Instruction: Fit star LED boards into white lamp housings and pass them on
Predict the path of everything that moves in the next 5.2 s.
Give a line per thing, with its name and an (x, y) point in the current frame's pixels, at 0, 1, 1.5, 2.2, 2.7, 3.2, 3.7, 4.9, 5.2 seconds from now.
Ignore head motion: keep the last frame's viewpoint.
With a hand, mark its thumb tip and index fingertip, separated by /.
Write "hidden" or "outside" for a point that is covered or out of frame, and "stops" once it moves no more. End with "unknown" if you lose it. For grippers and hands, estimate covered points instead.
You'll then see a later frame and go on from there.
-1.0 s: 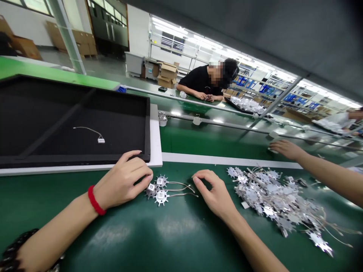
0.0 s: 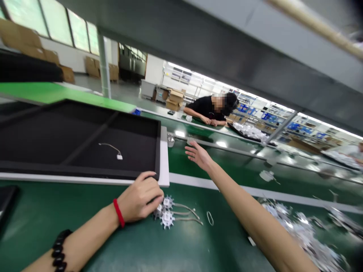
star LED board with wire: (159, 210) (159, 210) (159, 210) (159, 210) (159, 210) (159, 210) (159, 210) (171, 223) (180, 261)
white round lamp housing: (191, 141) hidden hidden (169, 138) (182, 228) (189, 258) (179, 258) (178, 252) (178, 252)
left hand: (161, 194)/(162, 201) (159, 191)/(158, 197) (159, 191)/(157, 195) (156, 194)/(161, 178) (190, 248)/(194, 215) outside/(192, 259) outside/(183, 260) (173, 228)/(180, 217) (182, 252)/(193, 246)
right hand: (190, 142)/(188, 144) (181, 126)/(179, 128) (177, 126)/(175, 128) (181, 121)/(173, 131) (209, 224)/(185, 253) outside outside (206, 224)/(201, 219) (191, 264)/(193, 260)

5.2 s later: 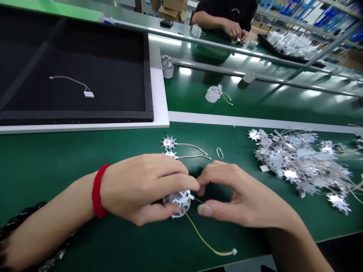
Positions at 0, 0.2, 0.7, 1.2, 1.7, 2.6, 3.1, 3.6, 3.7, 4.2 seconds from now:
star LED board with wire: (181, 199) (184, 206) (180, 204) (180, 205) (180, 205) (175, 188) (175, 180) (177, 180) (176, 181) (172, 183)
white round lamp housing: (177, 204) (179, 205) (177, 206) (178, 206) (178, 206) (170, 191) (171, 186) stops
left hand: (182, 197)/(196, 191) (180, 209)/(201, 205) (172, 205)/(198, 204) (171, 204)/(197, 203) (170, 205)/(196, 204) (170, 193)/(191, 187) (170, 189)/(189, 176) (172, 187)/(190, 172) (171, 187)/(189, 174) (168, 191)/(186, 177)
right hand: (194, 206)/(197, 199) (191, 212)/(200, 214) (184, 216)/(200, 220) (187, 242)/(199, 235) (187, 235)/(200, 235) (176, 215)/(185, 212) (181, 201)/(189, 195) (176, 204)/(185, 191) (177, 203)/(185, 190) (181, 196)/(189, 198)

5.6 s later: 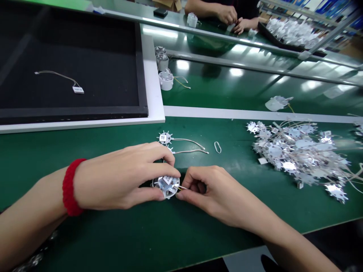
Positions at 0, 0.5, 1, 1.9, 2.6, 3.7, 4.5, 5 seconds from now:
star LED board with wire: (168, 183) (167, 183) (168, 183) (168, 180) (169, 180) (168, 180) (136, 160) (144, 154)
white round lamp housing: (167, 185) (166, 186) (166, 185) (167, 182) (168, 182) (168, 183) (137, 162) (143, 156)
left hand: (160, 190)/(178, 181) (160, 189)/(176, 183) (162, 191)/(180, 183) (167, 198)/(181, 176) (168, 191)/(178, 171) (164, 187)/(169, 177) (140, 175)/(152, 160) (139, 171)/(152, 132)
right hand: (178, 193)/(187, 196) (178, 194)/(187, 199) (179, 194)/(187, 199) (185, 191)/(190, 200) (181, 196)/(186, 187) (177, 196)/(172, 187) (191, 152)/(187, 157) (161, 183)/(152, 153)

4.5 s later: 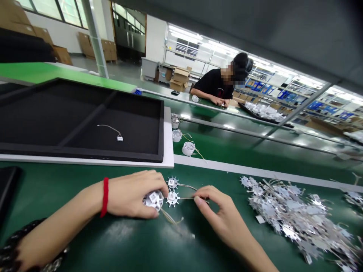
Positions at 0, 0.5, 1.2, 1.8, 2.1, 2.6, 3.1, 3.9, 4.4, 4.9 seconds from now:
star LED board with wire: (153, 199) (159, 195) (183, 154) (180, 139) (188, 134) hidden hidden hidden hidden hidden
white round lamp housing: (153, 201) (158, 197) (183, 156) (180, 140) (188, 136) hidden hidden hidden hidden hidden
white round lamp housing: (188, 148) (188, 148) (188, 148) (188, 148) (188, 148) (173, 143) (187, 128) (178, 121) (185, 132) (201, 127)
left hand: (154, 215)/(165, 202) (155, 210)/(166, 176) (163, 170)/(161, 172) (163, 172)/(159, 175) (162, 173)/(158, 177) (161, 173)/(158, 179) (163, 175)/(159, 179) (158, 175)/(160, 181) stops
right hand: (197, 198)/(193, 203) (169, 227)/(166, 195) (177, 160)/(181, 147) (174, 140)/(178, 134) (185, 136)/(188, 131) (173, 146)/(174, 139) (184, 132)/(188, 128) (179, 128)/(182, 124) (186, 133)/(187, 131) (201, 127)/(202, 128)

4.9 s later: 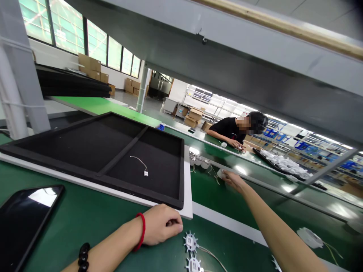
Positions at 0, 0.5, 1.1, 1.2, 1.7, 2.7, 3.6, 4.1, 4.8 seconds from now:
white round lamp housing: (310, 237) (310, 237) (310, 237) (310, 237) (310, 237) (310, 237) (274, 224) (275, 224) hidden

